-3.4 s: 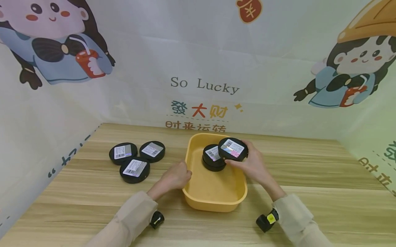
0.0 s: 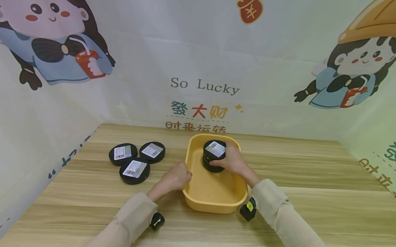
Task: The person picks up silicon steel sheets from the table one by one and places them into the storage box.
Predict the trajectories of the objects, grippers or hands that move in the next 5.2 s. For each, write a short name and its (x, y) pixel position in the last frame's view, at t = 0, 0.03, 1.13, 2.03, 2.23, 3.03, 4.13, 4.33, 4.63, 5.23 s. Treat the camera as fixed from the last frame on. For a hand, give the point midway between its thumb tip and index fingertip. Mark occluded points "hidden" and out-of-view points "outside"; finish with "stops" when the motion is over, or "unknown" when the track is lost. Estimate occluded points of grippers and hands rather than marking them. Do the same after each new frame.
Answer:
left hand: (184, 169) (184, 169) (185, 169) (186, 168) (188, 167) (148, 159) (136, 172) stops
right hand: (210, 151) (210, 151) (230, 159) (233, 169) stops

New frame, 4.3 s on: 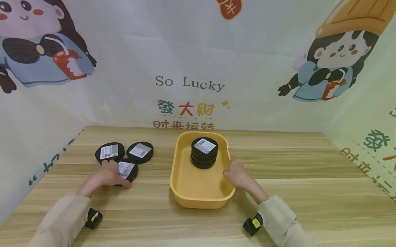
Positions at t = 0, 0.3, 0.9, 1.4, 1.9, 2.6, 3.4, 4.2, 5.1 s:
black round disc with white label: (124, 171) (124, 171) (126, 170) (130, 163) (137, 158) (159, 159) (184, 164) (204, 170) (206, 184)
left hand: (123, 173) (122, 173) (124, 173) (130, 163) (136, 156) (157, 158) (178, 162) (198, 167) (199, 180)

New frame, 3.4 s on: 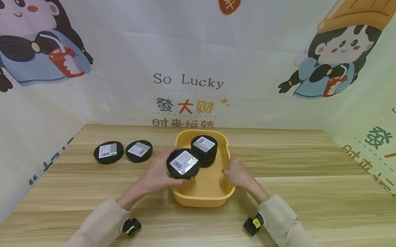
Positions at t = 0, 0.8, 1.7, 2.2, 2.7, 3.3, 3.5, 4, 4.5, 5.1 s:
black round disc with white label: (183, 163) (204, 168) (206, 182) (203, 185) (202, 185) stops
left hand: (178, 161) (197, 165) (199, 178) (196, 180) (193, 179) (196, 174) (194, 167) (175, 147) (143, 146) (121, 143)

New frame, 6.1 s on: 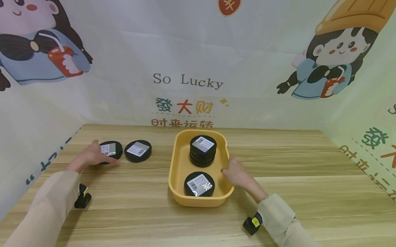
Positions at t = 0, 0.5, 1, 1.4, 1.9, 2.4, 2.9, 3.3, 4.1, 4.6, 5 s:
black round disc with white label: (108, 151) (110, 151) (106, 151) (104, 151) (105, 146) (117, 141) (131, 140) (144, 143) (168, 153) (180, 158) (187, 164)

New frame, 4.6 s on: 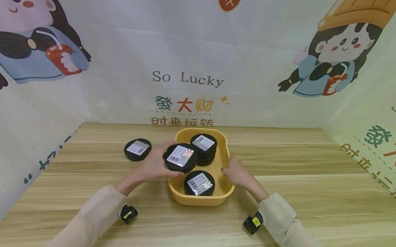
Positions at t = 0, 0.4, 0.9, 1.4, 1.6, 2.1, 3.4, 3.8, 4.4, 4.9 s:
black round disc with white label: (180, 157) (187, 163) (195, 171) (199, 175) (200, 177) stops
left hand: (177, 155) (185, 160) (191, 168) (193, 172) (193, 173) (194, 174) (195, 176) (195, 176) (193, 173) (184, 156)

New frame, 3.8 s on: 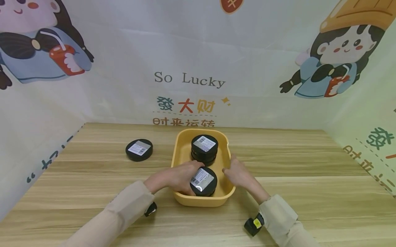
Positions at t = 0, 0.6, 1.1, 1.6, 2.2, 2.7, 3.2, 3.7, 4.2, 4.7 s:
left hand: (196, 176) (194, 174) (185, 156) (160, 143) (139, 141) (134, 145) (138, 153) stops

